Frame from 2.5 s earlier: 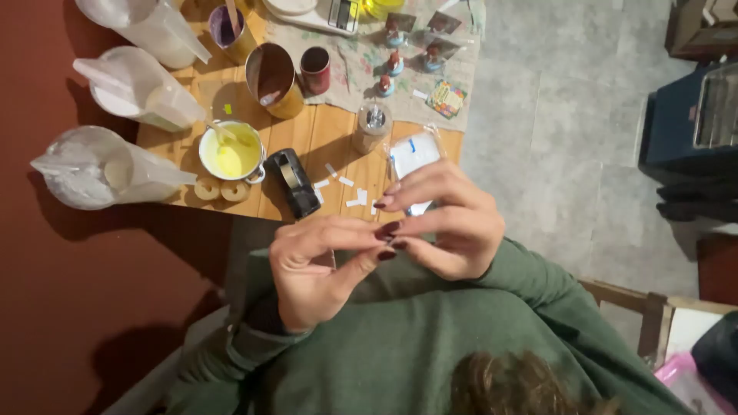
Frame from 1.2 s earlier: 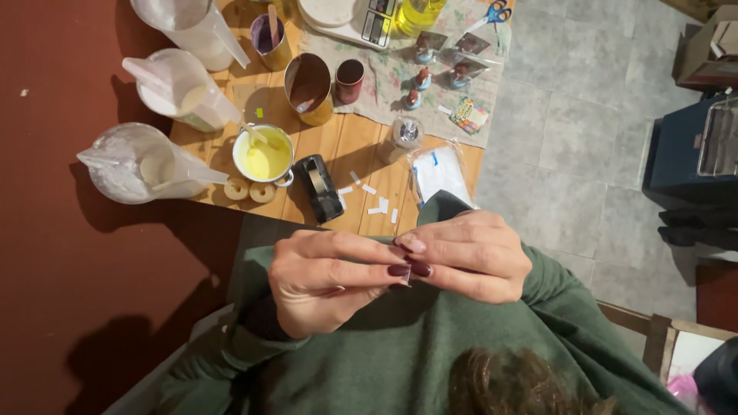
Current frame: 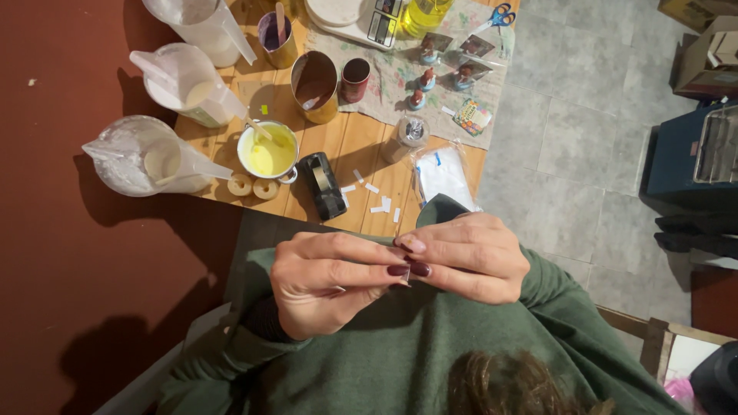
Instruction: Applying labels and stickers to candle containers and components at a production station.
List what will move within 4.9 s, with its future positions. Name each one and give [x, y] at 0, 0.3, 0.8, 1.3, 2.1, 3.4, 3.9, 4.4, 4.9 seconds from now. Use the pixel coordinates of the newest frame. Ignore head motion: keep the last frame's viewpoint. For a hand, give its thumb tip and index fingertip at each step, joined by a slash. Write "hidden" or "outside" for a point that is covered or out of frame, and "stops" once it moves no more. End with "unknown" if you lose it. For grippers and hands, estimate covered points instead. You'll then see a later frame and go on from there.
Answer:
small piece of white double-sided tape: [408, 274] [407, 273] [404, 267] [400, 250] [427, 185] [402, 137] [404, 141] [406, 145] hidden
left hand: [394, 278]/[392, 271] [392, 278]/[390, 273] [388, 272]/[388, 265] [384, 236]/[381, 219] [419, 193]/[425, 170] [398, 149]/[405, 140] [411, 159]/[392, 125] [407, 163]/[395, 129] [419, 163]/[405, 124]
right hand: [419, 265]/[423, 261] [421, 267]/[425, 261] [416, 255]/[425, 252] [422, 251]/[428, 253] [428, 193]/[426, 196] [405, 137]/[415, 128] [405, 141]/[410, 124] [409, 158]/[410, 135] [413, 148]/[412, 129]

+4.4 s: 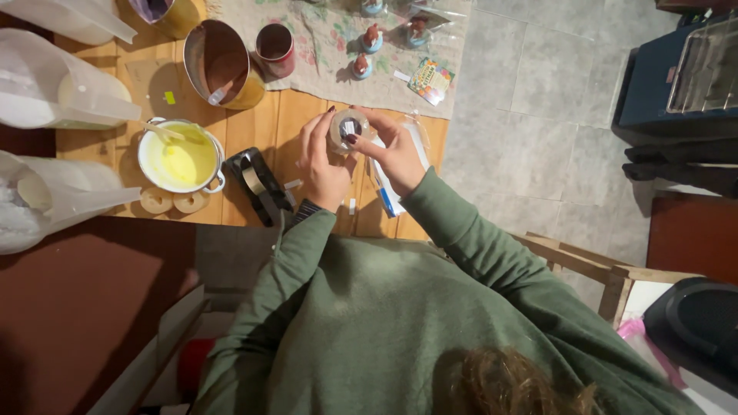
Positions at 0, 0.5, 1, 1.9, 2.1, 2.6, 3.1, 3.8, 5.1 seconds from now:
cardboard tube: [347, 133] [347, 133] [347, 133] [347, 133] [347, 133] [347, 133] [347, 133] [308, 89] [296, 94]
clear cellophane bag: [348, 129] [352, 128] [352, 129] [357, 127] [355, 126] [368, 217] [359, 212] [309, 179] [333, 131]
small brown figurine candle with blue base: [362, 66] [362, 66] [362, 66] [362, 66] [362, 66] [362, 66] [362, 66] [362, 66] [356, 103]
left hand: [354, 147]/[332, 112] [367, 145]/[342, 105] [371, 141]/[346, 106] [349, 138]/[334, 114] [312, 128]/[310, 110] [278, 144]/[319, 141] [289, 196]/[294, 178] [281, 174]/[291, 160] [335, 144]/[336, 123]
right hand: [354, 144]/[353, 112] [357, 131]/[354, 105] [358, 116]/[355, 111] [374, 115]/[376, 114] [375, 114]/[376, 116] [396, 190]/[398, 189] [409, 200]/[405, 201] [301, 113]/[306, 59] [372, 100]/[375, 89]

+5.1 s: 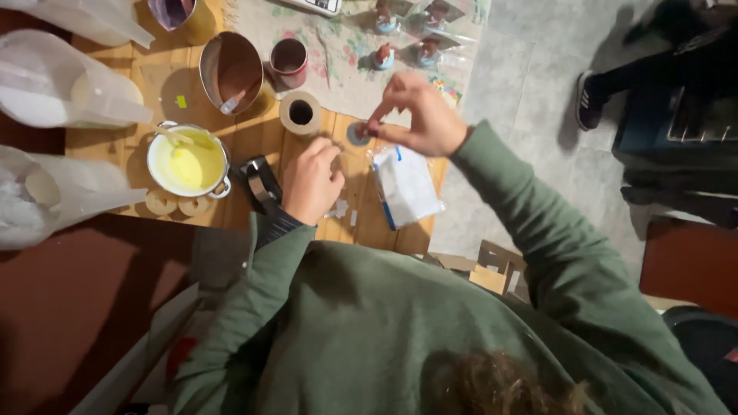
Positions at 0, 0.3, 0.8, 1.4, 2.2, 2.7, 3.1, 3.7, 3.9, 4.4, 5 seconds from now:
clear cellophane bag: [336, 158] [340, 172] [345, 177] [350, 179] [359, 172] [363, 173] [354, 180] [349, 179] stops
small brown figurine candle with blue base: [360, 133] [349, 166] [346, 170] [352, 170] [351, 176] [354, 174] [345, 176] stops
colorful floral label card: [447, 90] [447, 90] [447, 90] [447, 90] [443, 101] [447, 189] [401, 218] [355, 172] [350, 172] stops
left hand: [337, 171]/[339, 151] [348, 184]/[347, 157] [348, 191]/[348, 162] [348, 186]/[354, 159] [349, 176]/[354, 157] [351, 175]/[350, 166] [382, 222]/[381, 221] [332, 172]/[330, 169] [328, 167]/[325, 167] [336, 168]/[333, 168] [340, 168]/[336, 168]
right hand: [375, 133]/[378, 123] [364, 171]/[364, 162] [350, 180]/[349, 171] [360, 178]/[366, 168] [454, 90]/[459, 91] [450, 179]/[443, 164] [424, 206]/[423, 198] [380, 174]/[381, 172] [382, 174]/[374, 171] [363, 178]/[363, 174] [357, 176]/[363, 174]

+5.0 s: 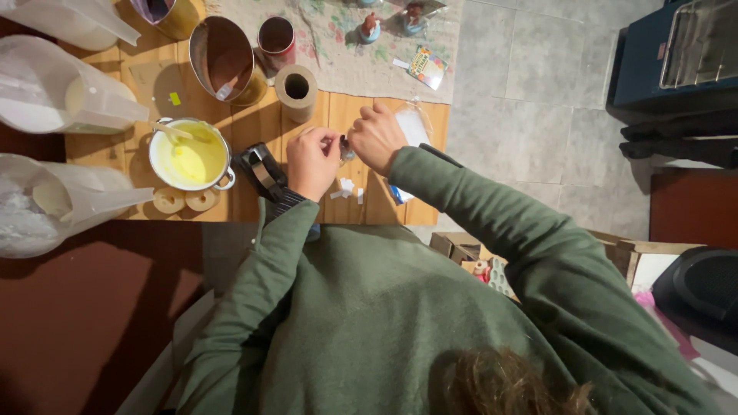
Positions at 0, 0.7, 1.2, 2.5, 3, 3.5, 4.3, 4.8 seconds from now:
clear cellophane bag: [346, 148] [337, 162] [337, 162] [337, 162] [331, 160] [332, 163] [336, 156] [341, 156]
small brown figurine candle with blue base: [347, 151] [347, 151] [347, 151] [347, 151] [347, 151] [332, 164] stops
colorful floral label card: [345, 142] [338, 156] [338, 156] [338, 156] [333, 153] [332, 159] [335, 150] [341, 153]
left hand: [339, 138]/[335, 138] [228, 228]/[231, 223] [270, 244]/[266, 240] [273, 236]/[282, 221] [311, 156]/[312, 147] [319, 171]/[314, 148] [315, 145]/[313, 143] [327, 148]/[320, 130]
right hand: [356, 147]/[362, 144] [335, 202]/[331, 203] [292, 216]/[295, 217] [326, 228]/[323, 226] [359, 150]/[368, 117] [346, 168]/[357, 117] [361, 139]/[369, 114] [362, 161]/[370, 146]

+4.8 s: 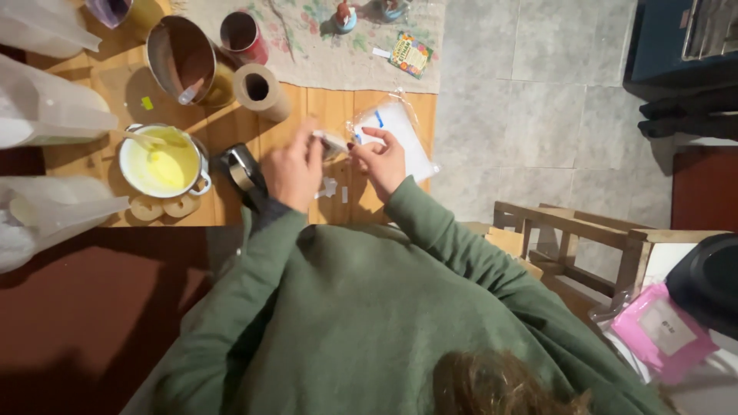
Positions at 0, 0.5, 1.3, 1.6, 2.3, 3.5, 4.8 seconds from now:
clear cellophane bag: [331, 144] [332, 149] [335, 148] [334, 149] [333, 150] [334, 151] [340, 13]
left hand: [315, 136]/[307, 117] [346, 152]/[331, 133] [340, 165]/[328, 121] [341, 165]/[329, 123] [343, 167]/[330, 122] [341, 171]/[338, 121] [303, 196]/[303, 174]
right hand: [354, 148]/[363, 131] [354, 168]/[364, 146] [356, 142]/[355, 146] [352, 142]/[348, 148] [347, 149]/[344, 150] [342, 150]/[354, 165] [330, 18]/[329, 13]

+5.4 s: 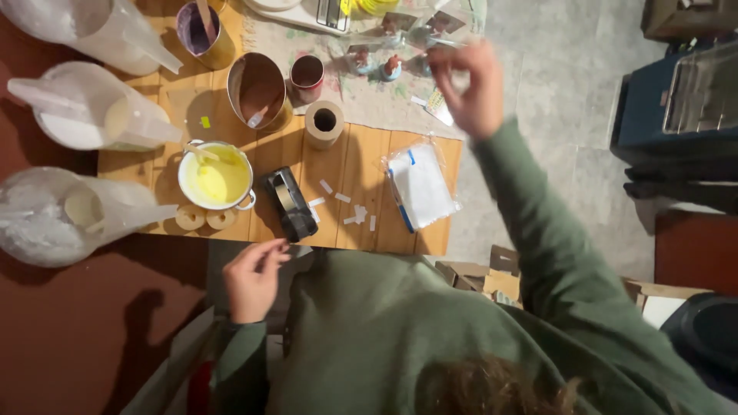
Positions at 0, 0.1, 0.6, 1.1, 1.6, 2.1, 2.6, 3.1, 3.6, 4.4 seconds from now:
clear cellophane bag: hidden hidden hidden [409, 191] [418, 196] [422, 207] [425, 193] [460, 192] [430, 247] [419, 240]
left hand: [279, 250]/[282, 242] [260, 257]/[264, 247] [352, 260]/[356, 252] [403, 247]/[408, 219] [402, 247]/[410, 213] [412, 246]/[416, 217] [396, 205]/[398, 194] [408, 226]/[406, 193] [428, 227]/[436, 204] [402, 226]/[396, 213]
right hand: [437, 69]/[435, 64] [421, 140]/[417, 138] [424, 243]/[421, 236] [416, 200]/[416, 176] [418, 200]/[428, 178] [428, 192]/[433, 192] [438, 179]/[431, 174] [496, 156]/[493, 154] [463, 223]/[459, 221] [441, 220]/[441, 220]

